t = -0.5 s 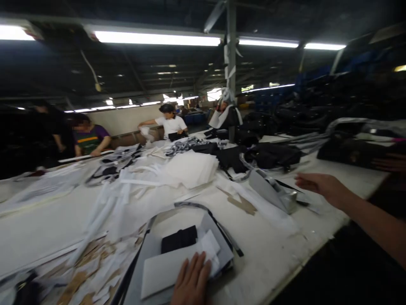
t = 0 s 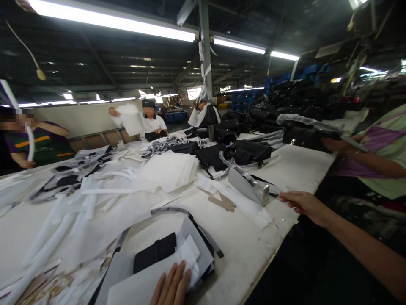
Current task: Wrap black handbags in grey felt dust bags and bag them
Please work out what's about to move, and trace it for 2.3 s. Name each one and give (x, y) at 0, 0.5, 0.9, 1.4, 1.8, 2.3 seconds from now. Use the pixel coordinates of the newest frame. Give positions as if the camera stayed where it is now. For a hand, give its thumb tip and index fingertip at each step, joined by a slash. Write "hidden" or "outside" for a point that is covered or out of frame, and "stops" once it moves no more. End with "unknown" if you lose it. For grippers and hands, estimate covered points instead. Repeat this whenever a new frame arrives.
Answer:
strip of clear tape: (274, 194) (278, 210) (249, 240) (184, 264) (191, 264) (191, 259)
right hand: (281, 192)/(279, 198) (285, 205)/(280, 204) (259, 245)/(250, 247) (188, 263)/(193, 255) (186, 257)/(188, 246) (184, 253)/(184, 237)

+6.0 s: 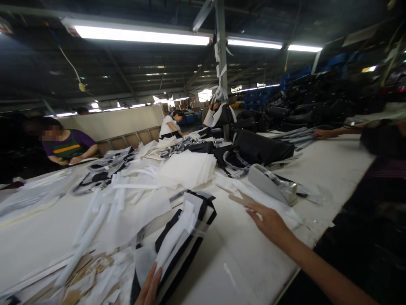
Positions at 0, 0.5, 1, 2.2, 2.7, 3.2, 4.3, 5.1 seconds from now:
black handbag wrapped in grey felt and white padding: hidden hidden (174, 245) (212, 257) (212, 259) (216, 256) (216, 259) (211, 260)
strip of clear tape: hidden hidden (234, 279) hidden hidden (207, 280) (206, 286) (184, 232)
right hand: (246, 212)/(242, 209) (261, 200)/(263, 203) (225, 251)/(224, 229) (183, 225)/(186, 222) (178, 224)/(182, 224) (198, 259)/(188, 266) (198, 261)/(194, 253) (176, 222)/(180, 227)

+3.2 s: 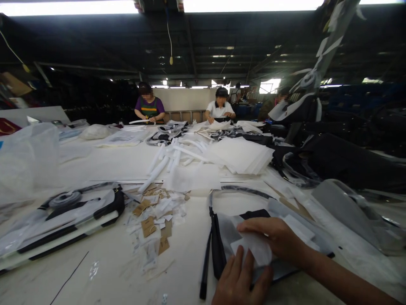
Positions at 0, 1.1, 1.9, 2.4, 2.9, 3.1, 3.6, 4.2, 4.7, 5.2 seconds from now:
strip of clear tape: (257, 250) (243, 256) (228, 205) (226, 203) (228, 207) (232, 224) (236, 247) (254, 266) (252, 272) (258, 265)
right hand: (250, 230)/(239, 230) (239, 233)/(236, 225) (222, 193)/(225, 199) (220, 186)/(224, 192) (225, 194)/(222, 197) (234, 212)/(228, 212) (249, 250)/(234, 246) (266, 269)/(251, 261) (274, 292)/(255, 277) (245, 229)/(239, 216)

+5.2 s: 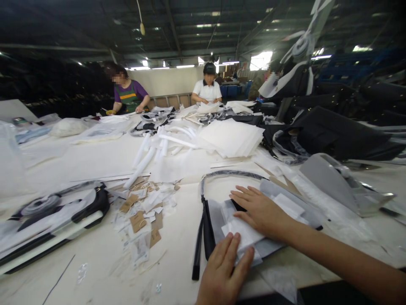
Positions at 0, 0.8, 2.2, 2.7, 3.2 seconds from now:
black handbag wrapped in grey felt and white padding: (257, 220) (252, 219) (254, 212) (251, 212) (246, 212)
left hand: (241, 266)/(252, 250) (239, 261)/(249, 248) (235, 239)/(243, 218) (234, 247)/(242, 233) (231, 247)/(239, 233)
right hand: (235, 213)/(229, 200) (241, 211)/(232, 206) (277, 298)/(260, 292) unknown

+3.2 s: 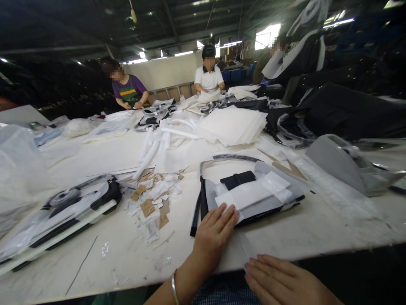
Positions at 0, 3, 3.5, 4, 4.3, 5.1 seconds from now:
black handbag wrapped in grey felt and white padding: (246, 195) hidden hidden (244, 197) (244, 196) (238, 198)
strip of clear tape: hidden outside outside (375, 219) (281, 244) (230, 212)

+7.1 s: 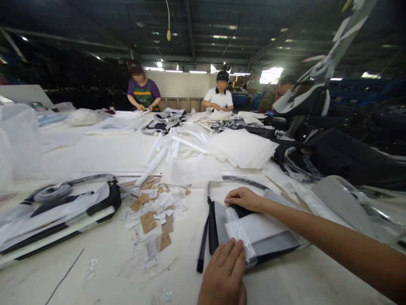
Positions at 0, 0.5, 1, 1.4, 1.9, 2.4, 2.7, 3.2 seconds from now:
black handbag wrapped in grey felt and white padding: (255, 227) (260, 230) (260, 231) (262, 228) (266, 230) (266, 213) hidden hidden
left hand: (234, 277)/(246, 252) (232, 277)/(248, 256) (253, 270)/(255, 244) (247, 269)/(253, 255) unknown
right hand: (226, 206)/(225, 206) (227, 223)/(222, 206) (228, 218)/(224, 208) (228, 219)/(224, 209) (255, 212)/(247, 203) (301, 202)/(295, 192) (272, 145)/(266, 147) (289, 131)/(285, 135)

